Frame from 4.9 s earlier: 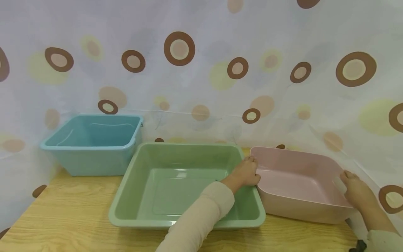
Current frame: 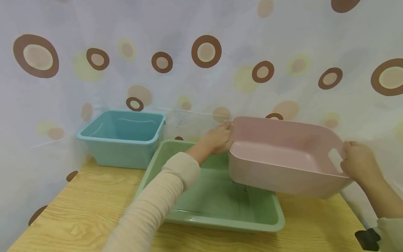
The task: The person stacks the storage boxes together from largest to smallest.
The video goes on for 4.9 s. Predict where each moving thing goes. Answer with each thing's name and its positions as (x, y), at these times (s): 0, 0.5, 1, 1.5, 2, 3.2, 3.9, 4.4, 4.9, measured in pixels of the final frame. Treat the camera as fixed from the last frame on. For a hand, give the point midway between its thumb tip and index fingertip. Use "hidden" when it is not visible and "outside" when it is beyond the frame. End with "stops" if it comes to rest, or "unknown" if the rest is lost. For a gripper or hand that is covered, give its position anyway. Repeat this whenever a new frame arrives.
pink storage box: (287, 157) (276, 157) (261, 156) (247, 154) (232, 154) (216, 166) (212, 174) (211, 177) (209, 180)
left hand: (236, 131) (226, 130) (213, 130) (201, 127) (188, 127) (175, 141) (173, 149) (173, 154) unknown
right hand: (347, 157) (332, 155) (317, 152) (301, 150) (287, 148) (267, 155) (263, 165) (261, 166) (259, 169)

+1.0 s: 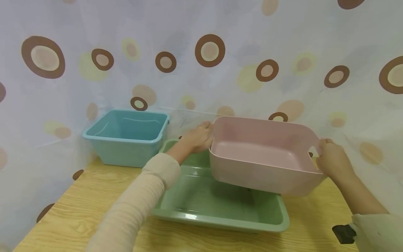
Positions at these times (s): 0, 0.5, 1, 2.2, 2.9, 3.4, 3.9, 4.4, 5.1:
pink storage box: (266, 155) (251, 154) (236, 153) (219, 165) (215, 173) (214, 176) (213, 179) stops
left hand: (217, 129) (204, 126) (192, 127) (179, 140) (177, 149) (176, 153) unknown
right hand: (322, 152) (306, 150) (291, 148) (271, 155) (267, 165) (265, 166) (263, 168) (261, 170) (258, 166)

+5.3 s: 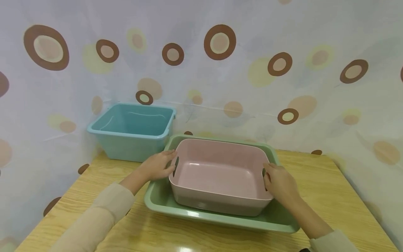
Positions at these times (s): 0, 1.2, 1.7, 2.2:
left hand: (181, 157) (144, 154) (117, 145) (107, 139)
right hand: (267, 167) (254, 168) (235, 162) (218, 145)

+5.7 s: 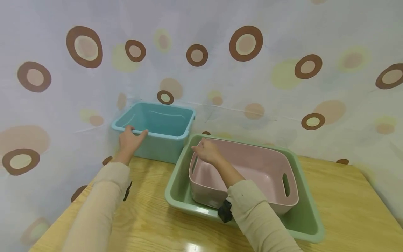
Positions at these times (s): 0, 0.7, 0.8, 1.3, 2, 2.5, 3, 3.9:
left hand: (147, 129) (146, 131) (146, 131) (141, 129) (131, 127) (131, 129) (129, 131) (127, 133)
right hand: (201, 142) (191, 138) (189, 138) (187, 139) (188, 139) (188, 141) (186, 144) (186, 147)

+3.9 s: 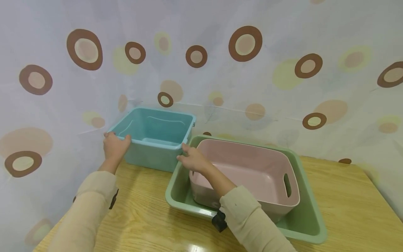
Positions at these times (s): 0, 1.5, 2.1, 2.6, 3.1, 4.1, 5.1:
blue storage box: (152, 139) (150, 142) (150, 143) (149, 144) (148, 146) (147, 148) (145, 150)
left hand: (128, 134) (123, 137) (123, 138) (121, 139) (119, 141) (116, 142) (114, 144)
right hand: (186, 148) (183, 153) (182, 154) (180, 157) unknown

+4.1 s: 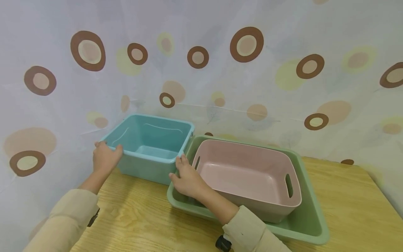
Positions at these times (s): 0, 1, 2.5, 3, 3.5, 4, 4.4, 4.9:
left hand: (119, 143) (116, 144) (113, 148) (111, 140) (117, 135) stops

